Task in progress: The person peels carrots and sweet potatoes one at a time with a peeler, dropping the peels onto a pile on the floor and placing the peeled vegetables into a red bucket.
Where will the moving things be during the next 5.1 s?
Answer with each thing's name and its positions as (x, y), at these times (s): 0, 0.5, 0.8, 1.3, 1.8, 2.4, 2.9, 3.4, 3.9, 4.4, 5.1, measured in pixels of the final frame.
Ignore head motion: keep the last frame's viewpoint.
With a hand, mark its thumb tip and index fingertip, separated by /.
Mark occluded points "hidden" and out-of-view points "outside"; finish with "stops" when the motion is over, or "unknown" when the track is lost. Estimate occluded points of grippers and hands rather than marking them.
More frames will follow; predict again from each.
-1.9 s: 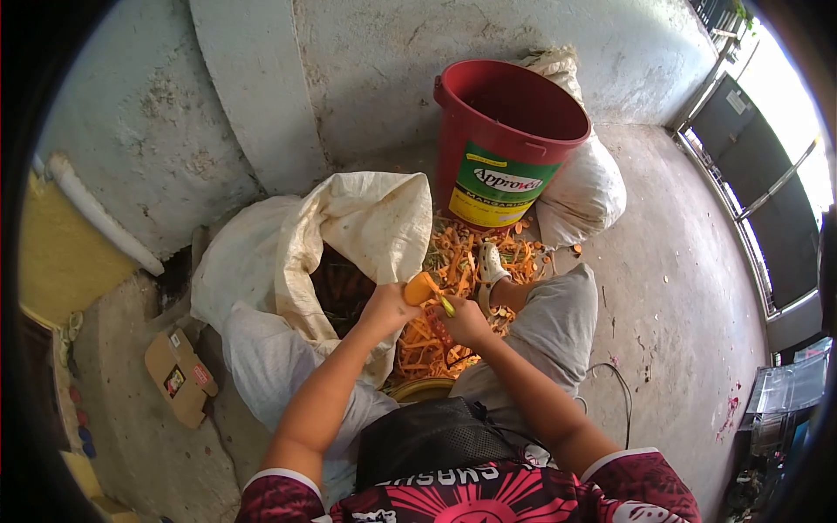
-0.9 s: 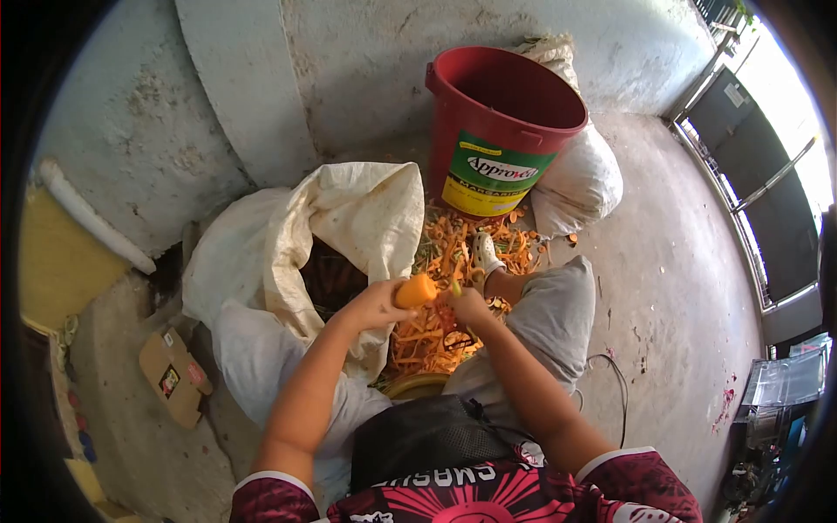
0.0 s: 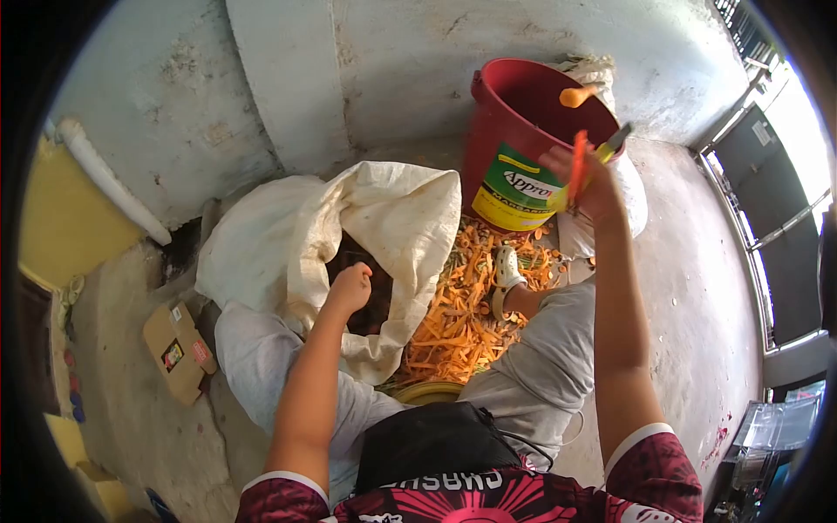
long tapered carrot: hidden hidden hidden hidden hidden (357, 234) (425, 309) (431, 306) (428, 296) (433, 293) (439, 294)
yellow-handled knife: (609, 146) (506, 208) (486, 207) (477, 203) (480, 201) (501, 226) (487, 290) (456, 299) (477, 280) (456, 302) (454, 298)
orange plastic peeler: (577, 167) (486, 241) (471, 240) (465, 224) (466, 222) (493, 252) (490, 321) (468, 329) (473, 308) (460, 328) (459, 330)
left hand: (365, 275)/(367, 274) (372, 324)/(369, 320) (368, 293)/(366, 294) (356, 268)/(342, 270) (362, 269)/(357, 268) (247, 192)/(267, 175) (443, 310)/(436, 302) (445, 319)/(439, 308) (443, 307)/(437, 294) (442, 310)/(432, 312) (440, 305)/(427, 297)
right hand: (584, 147)/(569, 144) (488, 215)/(477, 219) (470, 217)/(467, 226) (460, 210)/(460, 219) (464, 208)/(463, 214) (489, 235)/(489, 236) (485, 301)/(480, 306) (465, 310)/(467, 306) (470, 290)/(475, 298) (449, 311)/(454, 308) (446, 306)/(450, 308)

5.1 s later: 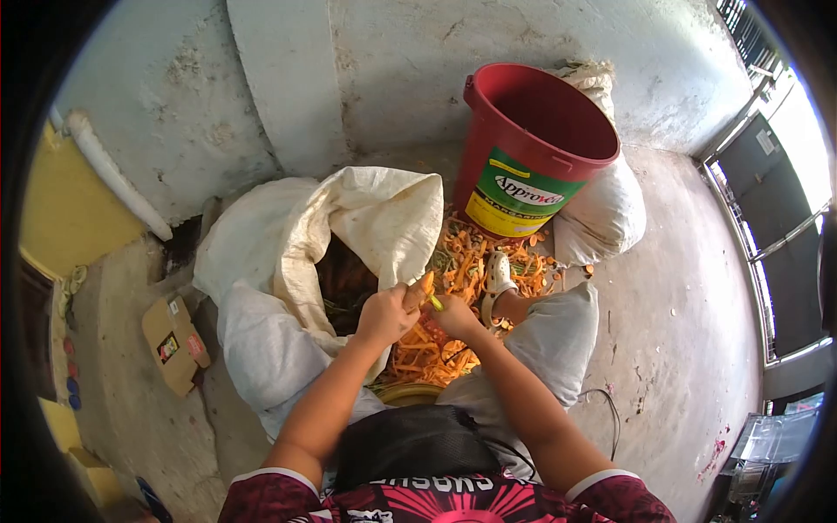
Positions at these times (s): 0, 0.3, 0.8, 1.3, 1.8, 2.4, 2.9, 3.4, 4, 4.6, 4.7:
long tapered carrot: (415, 295) (426, 310) (425, 316) (421, 316) (407, 301) (412, 306) (417, 309) (406, 292) (408, 295) (421, 316) (420, 314)
yellow-handled knife: (434, 301) (452, 288) (483, 265) (482, 268) (442, 293) (438, 301) (437, 302) (436, 304) (438, 303) hidden hidden
orange plastic peeler: (438, 333) (449, 338) (458, 284) (458, 288) (444, 324) (444, 334) (451, 341) (439, 337) (440, 336) hidden hidden
left hand: (415, 306)/(402, 298) (442, 321)/(438, 319) (428, 303)/(435, 286) (422, 293)/(429, 286) (420, 314)/(411, 303) (419, 322)/(418, 300) (430, 324)/(430, 302) (415, 305)/(401, 296) (416, 309)/(404, 300) (432, 333)/(429, 309) (432, 332)/(429, 307)
right hand: (425, 309)/(430, 311) (439, 309)/(444, 312) (469, 260)/(468, 268) (469, 263)/(470, 273) (436, 303)/(441, 308) (432, 314)/(437, 312) (435, 310)/(440, 311) (425, 311)/(433, 314) (427, 309)/(433, 313) (431, 323)/(434, 319) (434, 312)/(436, 312)

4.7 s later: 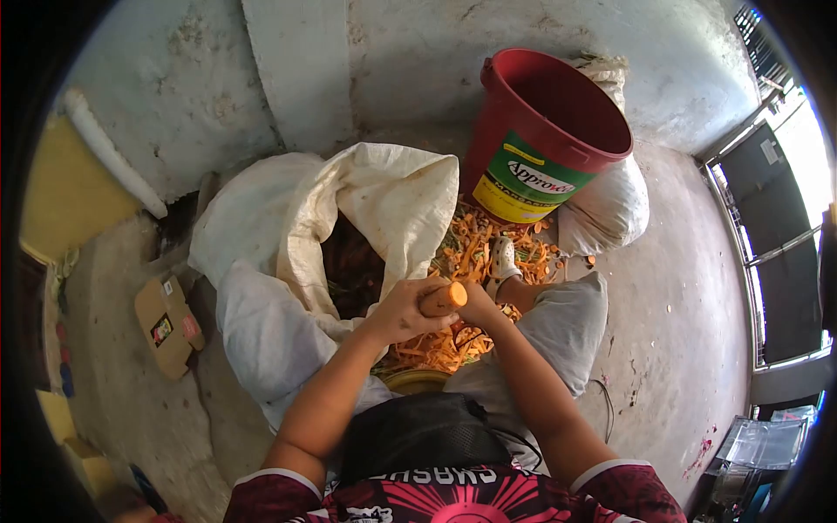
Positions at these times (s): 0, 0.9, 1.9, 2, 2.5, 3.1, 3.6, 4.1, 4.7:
long tapered carrot: (442, 301) (430, 286) (434, 302) (433, 306) (434, 313) (437, 309) (432, 313) (437, 302) (437, 312)
yellow-handled knife: hidden (493, 259) (507, 250) (490, 262) (476, 262) (499, 254) (483, 269) (545, 229) (482, 265)
orange plastic peeler: hidden (456, 267) (468, 256) (451, 270) (443, 280) (461, 264) (446, 280) (511, 232) (448, 275)
left hand: (455, 320)/(451, 294) (419, 263)/(442, 272) (430, 271)/(453, 286) (430, 273)/(453, 283) (431, 276)/(452, 282) (434, 276)/(455, 291) stops
right hand: (446, 297)/(447, 297) (476, 245)/(471, 255) (489, 237)/(486, 237) (476, 244)/(477, 240) (464, 252)/(465, 252) (486, 243)/(489, 243) (465, 256)/(468, 254) (526, 220)/(523, 222) (469, 252)/(478, 246)

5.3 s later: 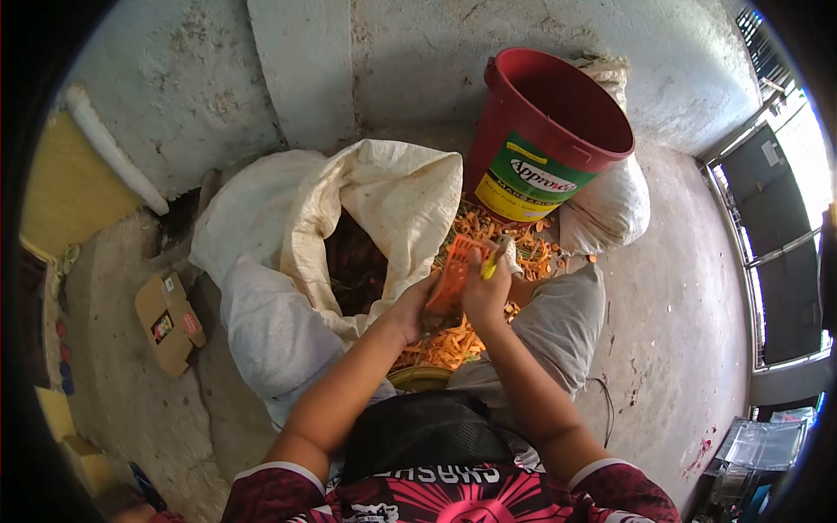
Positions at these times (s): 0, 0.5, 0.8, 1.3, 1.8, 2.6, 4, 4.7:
long tapered carrot: (438, 309) (446, 311) (437, 309) (439, 297) (445, 309) (446, 306) (440, 280) (453, 287)
yellow-handled knife: (493, 263) (564, 228) (481, 266) (542, 238) (523, 235) (528, 234) (482, 287) (475, 285)
orange plastic peeler: (455, 271) (531, 231) (448, 275) (510, 240) (484, 245) (485, 245) (471, 317) (461, 322)
left hand: (440, 273)/(462, 287) (448, 283)/(467, 303) (434, 269)/(458, 280) (435, 266)/(454, 283) (449, 283)/(462, 300) (448, 277)/(463, 292) (448, 294)/(442, 272) (452, 304)/(443, 275)
right hand: (475, 249)/(479, 244) (548, 215)/(539, 215) (463, 255)/(469, 246) (528, 224)/(522, 222) (508, 225)/(506, 228) (513, 226)/(511, 226) (472, 291)/(477, 292) (463, 289)/(466, 283)

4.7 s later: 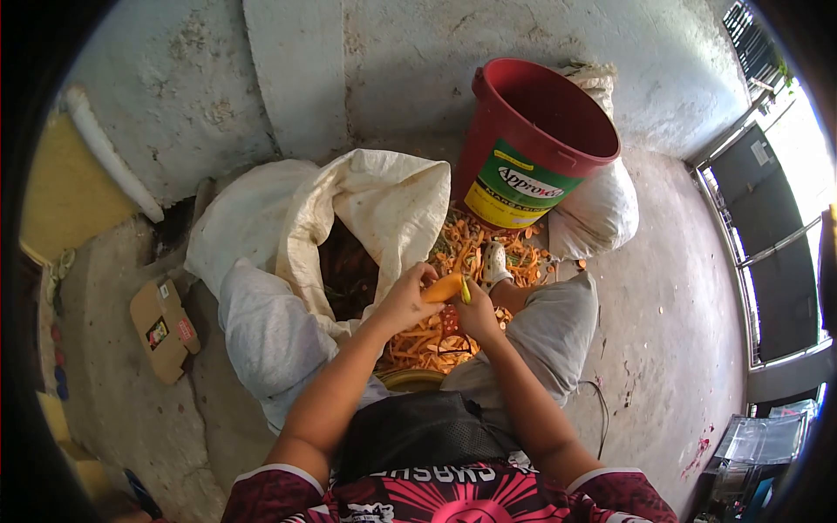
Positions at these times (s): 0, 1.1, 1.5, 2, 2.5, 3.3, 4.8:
long tapered carrot: (442, 289) (436, 276) (439, 282) (401, 298) (469, 260) hidden hidden
yellow-handled knife: (464, 288) (463, 290) (463, 291) (470, 284) (507, 236) (480, 231) (445, 216)
orange plastic peeler: (451, 323) (452, 318) (453, 319) (458, 314) (502, 281) (487, 249) (449, 226)
left hand: (442, 305)/(432, 278) (437, 291)/(433, 272) (439, 301)/(439, 279) (395, 311)/(397, 297) (426, 315)/(417, 280) (365, 272)/(359, 272) (361, 250)/(351, 238)
right hand: (452, 291)/(455, 286) (453, 295)/(457, 295) (451, 296)/(453, 293) (459, 293)/(456, 302) (494, 263)/(483, 261) (481, 240)/(483, 241) (451, 218)/(447, 215)

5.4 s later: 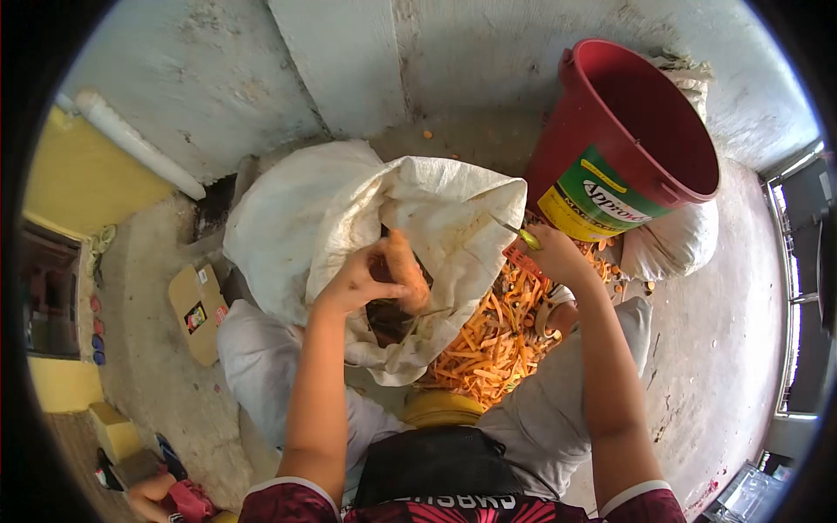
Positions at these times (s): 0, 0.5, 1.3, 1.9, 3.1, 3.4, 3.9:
thick carrot: (405, 272) (389, 307) (448, 341) (450, 331) (457, 367) (451, 368) (462, 366)
yellow-handled knife: (522, 234) (554, 317) (475, 362) (556, 312) (514, 325) (509, 306) (624, 264)
orange plastic peeler: (526, 264) (537, 349) (532, 344) (528, 341) (470, 346) (467, 332) (583, 272)
left hand: (404, 294)/(405, 262) (390, 290)/(391, 284) (463, 338)/(460, 324) (439, 302)/(460, 311) (455, 326)/(482, 333) (447, 322)/(471, 338) (457, 340)/(481, 355)
right hand: (521, 244)/(523, 235) (537, 326)/(526, 324) (488, 375)/(496, 363) (537, 313)/(533, 321) (495, 322)/(503, 323) (489, 307)/(500, 304) (611, 255)/(606, 260)

